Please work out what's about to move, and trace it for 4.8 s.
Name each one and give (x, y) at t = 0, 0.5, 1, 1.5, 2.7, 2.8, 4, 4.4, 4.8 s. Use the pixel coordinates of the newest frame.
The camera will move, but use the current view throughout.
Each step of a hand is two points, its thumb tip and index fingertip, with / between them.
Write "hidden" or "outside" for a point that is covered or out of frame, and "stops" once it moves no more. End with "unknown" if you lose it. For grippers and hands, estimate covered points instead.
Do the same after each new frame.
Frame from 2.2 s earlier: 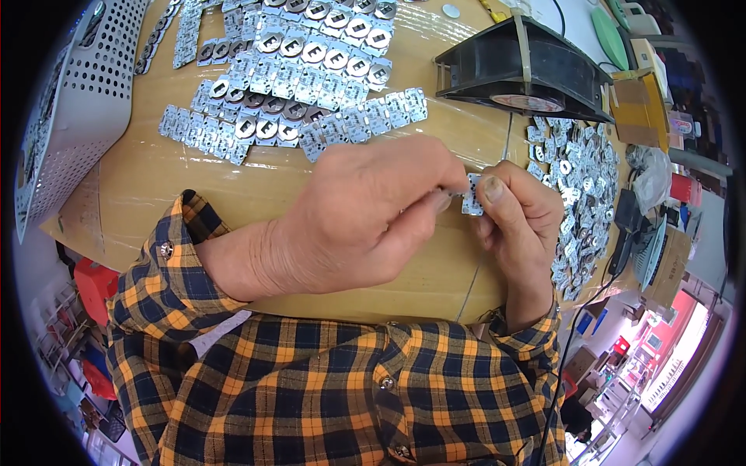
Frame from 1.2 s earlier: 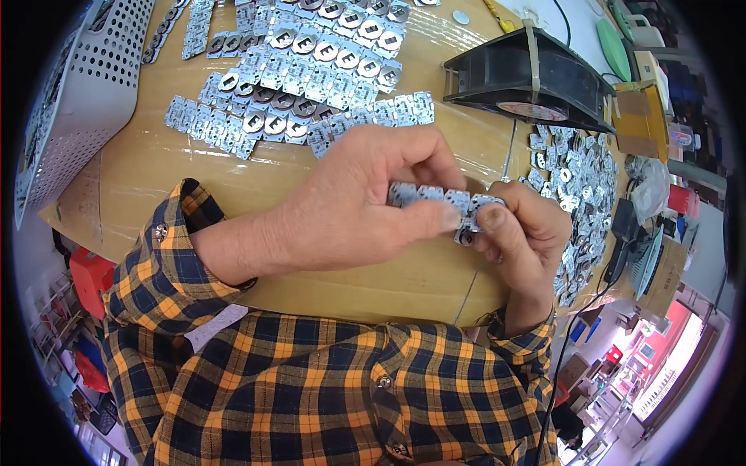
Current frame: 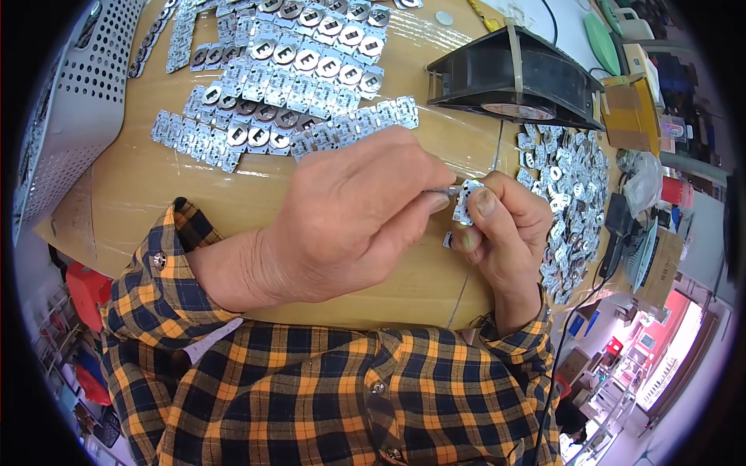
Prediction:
short strip of small metal circuit boards: (443, 192) (424, 190) (431, 208) (431, 190) (440, 188) (440, 191) (447, 216) (444, 203) (444, 198)
left hand: (419, 196)/(445, 176) (417, 196)/(439, 177) (430, 217)/(448, 201) (441, 200)/(446, 190) (433, 194)/(448, 171) (432, 196)/(445, 176) (438, 219)/(447, 208) (440, 207)/(443, 198) (424, 199)/(442, 181)
right hand: (477, 191)/(467, 224) (462, 209)/(467, 221) (461, 226)/(461, 229) (492, 183)/(471, 222) (459, 218)/(467, 219) (464, 219)/(470, 222) (463, 223)/(461, 224) (485, 188)/(470, 228) (480, 188)/(464, 220)

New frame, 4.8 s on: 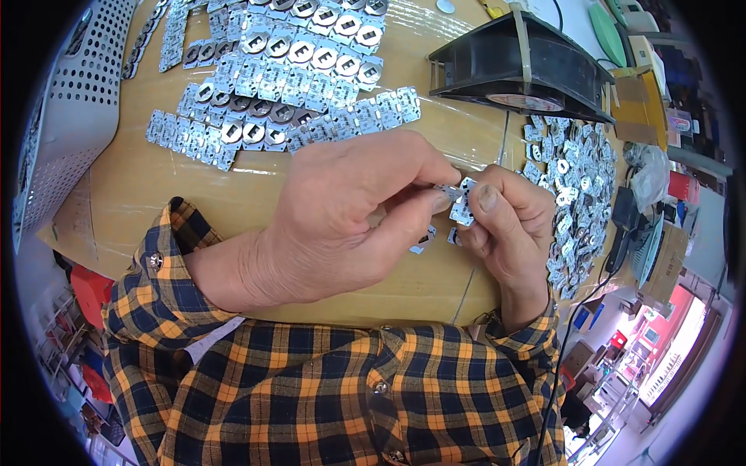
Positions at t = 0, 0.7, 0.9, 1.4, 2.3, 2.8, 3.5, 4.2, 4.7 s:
short strip of small metal circuit boards: (446, 193) (449, 197) (447, 201) (457, 205) (469, 207) hidden hidden hidden hidden
long strip of small metal circuit boards: (354, 121) (354, 121) (354, 121) (354, 121) (354, 121) (377, 144) (414, 182) (412, 142) (422, 159)
left hand: (425, 195)/(444, 175) (435, 206)/(454, 189) (432, 192)/(446, 172) (443, 207)/(456, 189) (443, 223)/(451, 193) (409, 182)/(421, 147) (421, 165)/(428, 139) (379, 135)/(401, 98) (408, 159)/(416, 126)
right hand: (484, 182)/(468, 216) (492, 184)/(476, 214) (465, 206)/(463, 223) (474, 202)/(471, 220) (495, 190)/(468, 224) (528, 167)/(511, 197) (491, 184)/(477, 211) (490, 194)/(472, 213) (502, 188)/(479, 209)

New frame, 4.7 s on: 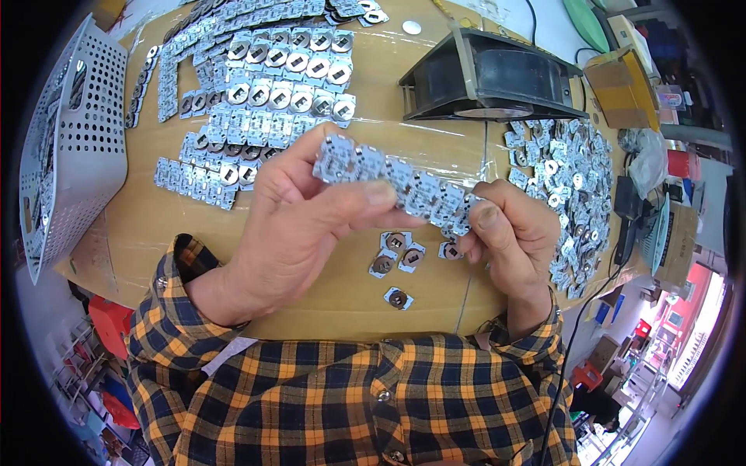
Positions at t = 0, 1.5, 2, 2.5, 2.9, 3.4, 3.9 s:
long strip of small metal circuit boards: (396, 184) (433, 203) (435, 217) (399, 214) (398, 231) (395, 222) (421, 210)
left hand: (381, 187)/(388, 154) (391, 215)/(420, 187) (389, 225)/(417, 199) (414, 222)/(422, 213) (412, 233)/(411, 227) (423, 229)/(430, 217) (400, 215)/(425, 195)
right hand: (480, 200)/(462, 222) (472, 191)/(456, 218) (470, 192)/(455, 211) (477, 199)/(467, 209) (439, 234)/(445, 226) (468, 205)/(457, 244) (460, 207)/(454, 231)

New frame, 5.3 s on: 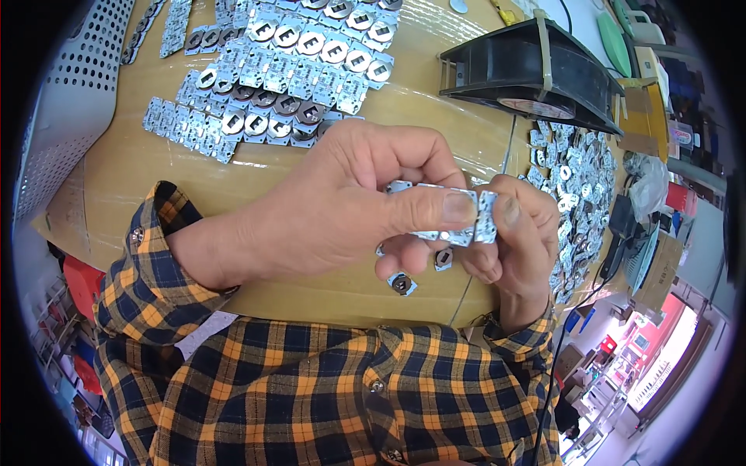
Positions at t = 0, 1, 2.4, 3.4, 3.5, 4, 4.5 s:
long strip of small metal circuit boards: (441, 216) (462, 194) (438, 189) (461, 191) (456, 185) (447, 162) (440, 162)
left hand: (464, 211)/(455, 216) (430, 197)/(460, 182) (449, 194)/(460, 187) (425, 187)/(466, 167) (423, 182)/(462, 164) (418, 167)/(454, 146) (421, 171)/(445, 149)
right hand: (499, 195)/(477, 230) (504, 189)/(486, 220) (506, 185)/(486, 222) (492, 179)/(484, 217) (493, 173)/(487, 214) (502, 160)/(489, 192) (479, 171)/(463, 180)

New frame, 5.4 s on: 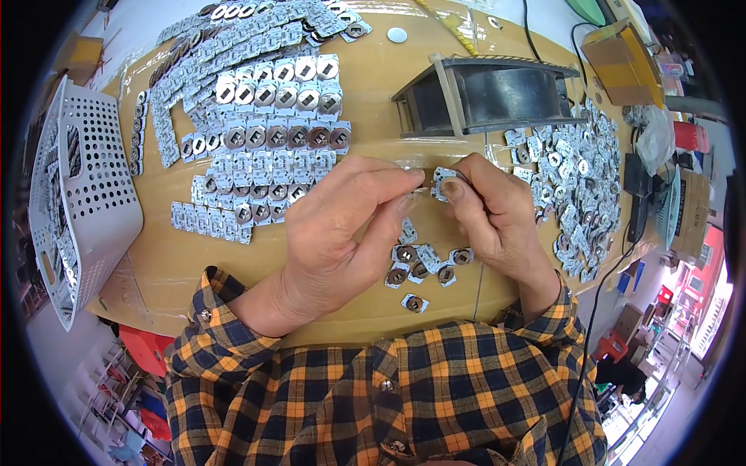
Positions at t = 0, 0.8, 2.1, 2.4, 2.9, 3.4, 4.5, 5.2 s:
long strip of small metal circuit boards: (414, 192) (423, 220) (433, 223) (426, 214) (422, 207) (423, 201) (431, 209) (423, 202)
left hand: (402, 198)/(414, 179) (409, 222)/(427, 213) (418, 225)/(424, 215) (415, 219)/(426, 199) (402, 215)/(416, 193) (398, 206)/(415, 188) (419, 213)/(423, 204) (418, 203)/(417, 187)
right hand: (452, 182)/(451, 190) (458, 200)/(451, 217) (462, 203)/(457, 235) (466, 195)/(457, 223) (453, 196)/(455, 225) (453, 190)/(461, 221) (456, 191)/(465, 220) (455, 218)/(465, 234)

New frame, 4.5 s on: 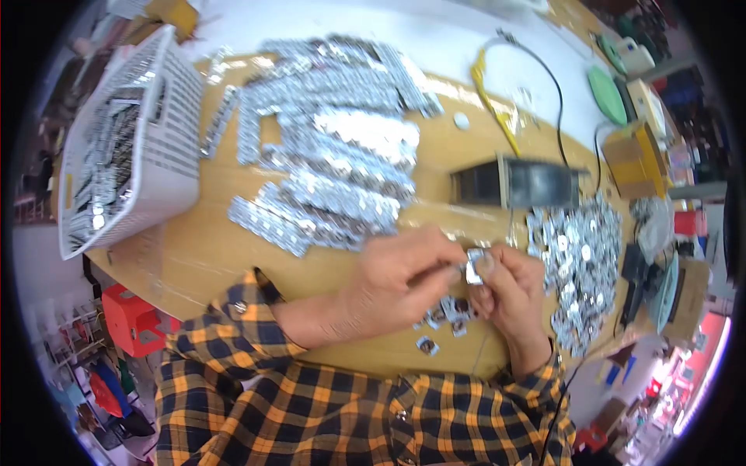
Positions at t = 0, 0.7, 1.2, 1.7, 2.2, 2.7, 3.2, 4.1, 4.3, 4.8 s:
long strip of small metal circuit boards: (464, 266) (456, 261) (461, 287) (459, 275) (464, 279) (465, 279) (466, 279) (471, 273) (470, 281) hidden
left hand: (453, 268)/(459, 261) (451, 261)/(454, 248) (455, 287)/(456, 273) (454, 279)/(460, 266) (461, 283)/(468, 269) (458, 280)/(468, 269) (456, 279)/(468, 271) (454, 289)/(458, 273) (454, 296)/(452, 284) (357, 208)/(369, 185)
right hand: (482, 257)/(484, 283) (476, 280)/(481, 297) (468, 293)/(473, 291) (469, 285)/(467, 291) (484, 275)/(481, 295) (477, 276)/(473, 295) (483, 265)/(473, 291) (488, 257)/(484, 291) (490, 257)/(486, 286) (409, 343)/(415, 340)

